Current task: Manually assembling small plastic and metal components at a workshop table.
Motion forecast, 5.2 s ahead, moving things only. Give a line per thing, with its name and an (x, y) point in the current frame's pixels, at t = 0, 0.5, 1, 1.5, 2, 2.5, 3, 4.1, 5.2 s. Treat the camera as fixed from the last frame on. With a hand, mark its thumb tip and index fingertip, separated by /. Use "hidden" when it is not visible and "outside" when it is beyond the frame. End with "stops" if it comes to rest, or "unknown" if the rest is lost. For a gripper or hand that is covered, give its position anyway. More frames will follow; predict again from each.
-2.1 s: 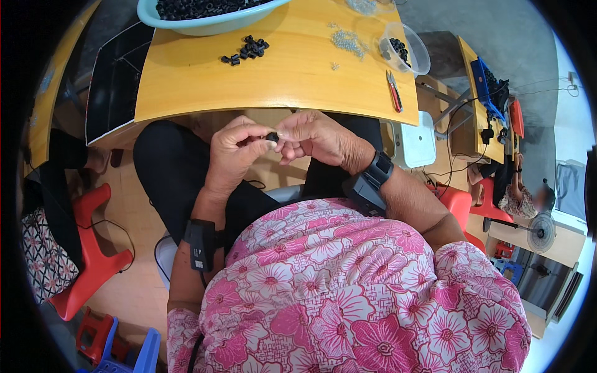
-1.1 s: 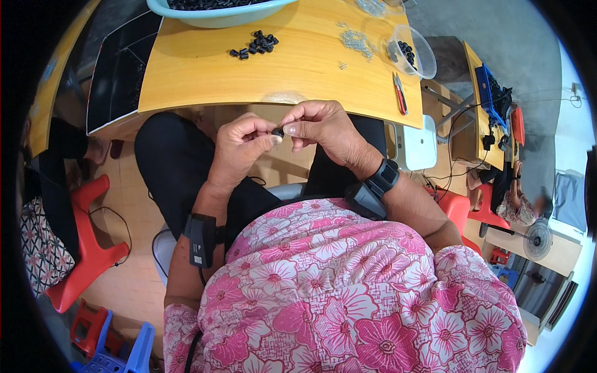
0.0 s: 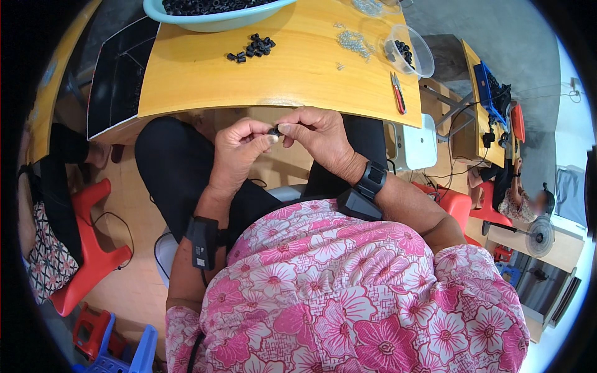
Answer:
black round plastic cap: (273, 132) (272, 129) (273, 131) (273, 133) (276, 137) (277, 130) (273, 130) (299, 97) hidden
left hand: (272, 139)/(272, 134) (273, 136)/(273, 130) (272, 139)/(272, 134) (273, 140)/(272, 133) (277, 144)/(275, 134) (283, 143)/(279, 112) (284, 146)/(278, 112) (270, 137)/(269, 116) (217, 53)/(198, 43)
right hand: (284, 127)/(278, 127) (282, 126)/(276, 125) (281, 130)/(276, 128) (284, 122)/(278, 127) (286, 127)/(279, 142) (281, 136)/(274, 138) (277, 141)/(274, 129) (303, 107)/(303, 95) outside

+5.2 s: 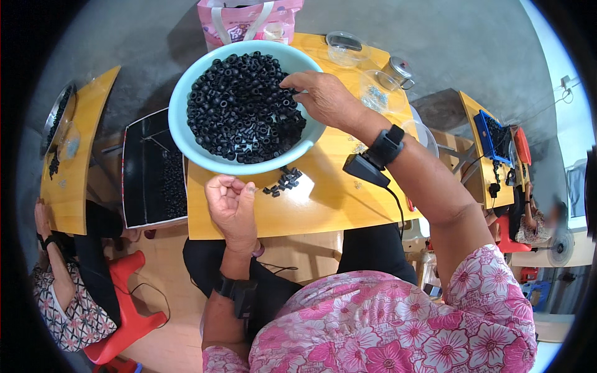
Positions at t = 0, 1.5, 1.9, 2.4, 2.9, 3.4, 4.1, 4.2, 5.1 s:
handful of black plastic caps: hidden hidden (271, 133) (265, 117) (349, 125) (314, 162) (319, 160) (320, 161) (330, 175)
left hand: (253, 187)/(235, 178) (253, 181)/(212, 160) (254, 176)/(210, 155) (254, 178)/(211, 157) (241, 181)/(196, 165) (292, 198)/(286, 167) (299, 191)/(297, 163) (299, 191)/(297, 163) (298, 192)/(293, 160)
right hand: (299, 98)/(287, 85) (282, 131)/(270, 101) (268, 149)/(266, 133) (259, 132)/(266, 127) (337, 102)/(335, 114) (303, 181)/(311, 173) (305, 180)/(309, 168) (305, 180)/(310, 169) (366, 145)/(363, 138)

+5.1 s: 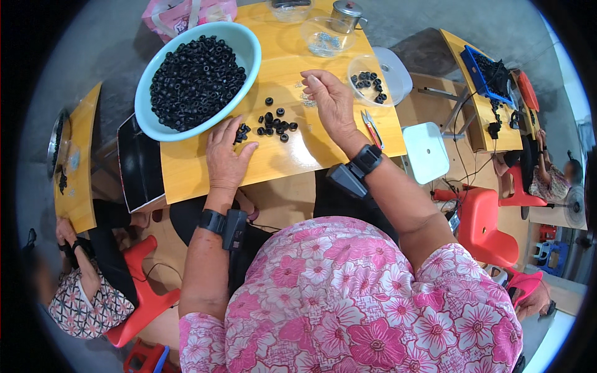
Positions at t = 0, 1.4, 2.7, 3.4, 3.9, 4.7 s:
black round plastic cap: (284, 138) (286, 141) (292, 179) (278, 177) (282, 183) (282, 182)
left hand: (253, 145)/(241, 117) outside (279, 199)/(277, 171) (277, 182)/(278, 174) (281, 187)/(282, 182) (280, 186)/(282, 181)
right hand: (305, 86)/(303, 81) (287, 146)/(292, 137) (302, 172)/(290, 179) (287, 170)/(288, 183) (318, 131)/(318, 128) (320, 128)/(317, 124)

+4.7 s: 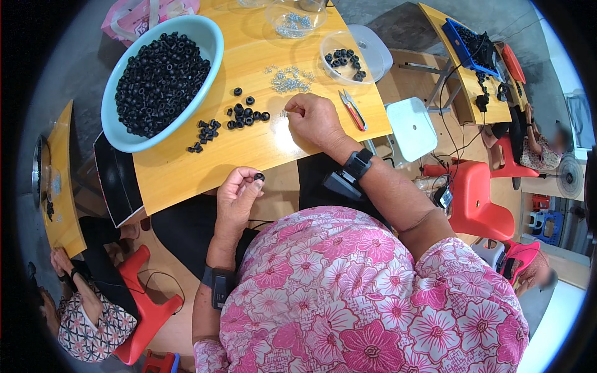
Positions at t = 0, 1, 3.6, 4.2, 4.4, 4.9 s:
black round plastic cap: (259, 177) (263, 169) (256, 178) (254, 188) stops
tiny metal spring: hidden hidden (271, 141) (249, 185) (250, 187) (251, 193)
left hand: (258, 181)/(259, 175) (263, 174)/(264, 169) (255, 184)/(255, 176) (255, 193)/(255, 186) stops
right hand: (295, 113)/(291, 109) (295, 116)/(293, 118) (277, 141)/(279, 135) (263, 187)/(259, 179) (266, 194)/(261, 185) (261, 190)/(249, 186)

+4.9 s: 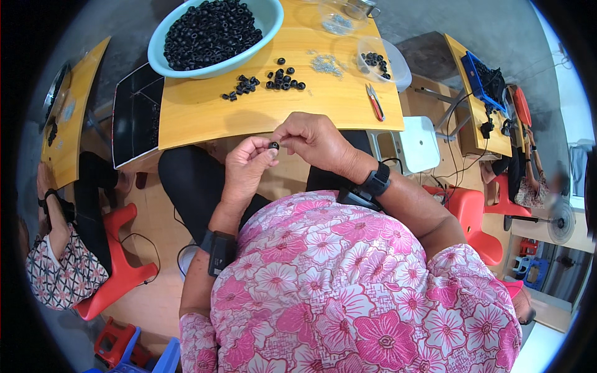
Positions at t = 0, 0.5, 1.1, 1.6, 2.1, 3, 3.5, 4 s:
black round plastic cap: (273, 146) (260, 146) (252, 150) stops
tiny metal spring: (275, 144) (263, 146) (252, 148) stops
small black plastic insert: (232, 98) (232, 98) (232, 99) (231, 103) (234, 106) (252, 145) (249, 144) (247, 144)
left hand: (274, 151)/(273, 145) (259, 149)/(261, 145) (252, 153)/(252, 149) stops
right hand: (285, 144)/(276, 136) (271, 147)/(257, 139) (243, 103)/(241, 98) (239, 109)/(241, 102) (243, 109)/(244, 104) (261, 147)/(255, 141) (255, 146)/(251, 143) (255, 146)/(251, 142)

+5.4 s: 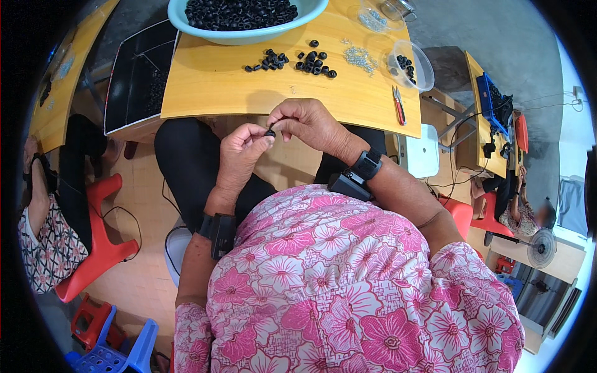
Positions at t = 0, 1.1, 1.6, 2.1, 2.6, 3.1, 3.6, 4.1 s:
black round plastic cap: (270, 134) (262, 120) (263, 121) (266, 124) stops
small black plastic insert: (271, 126) (276, 90) (275, 108) (269, 116) (269, 118) stops
left hand: (271, 141)/(269, 136) (261, 123)/(263, 120) (263, 126)/(263, 120) (267, 129)/(267, 122) (267, 130)/(268, 123) (268, 133)/(269, 128) stops
right hand: (277, 126)/(273, 126) (281, 92)/(276, 89) (282, 108)/(278, 109) (275, 116)/(271, 117) (275, 118)/(271, 117) (278, 120)/(269, 120) (276, 120)/(269, 122) (273, 120)/(268, 119)

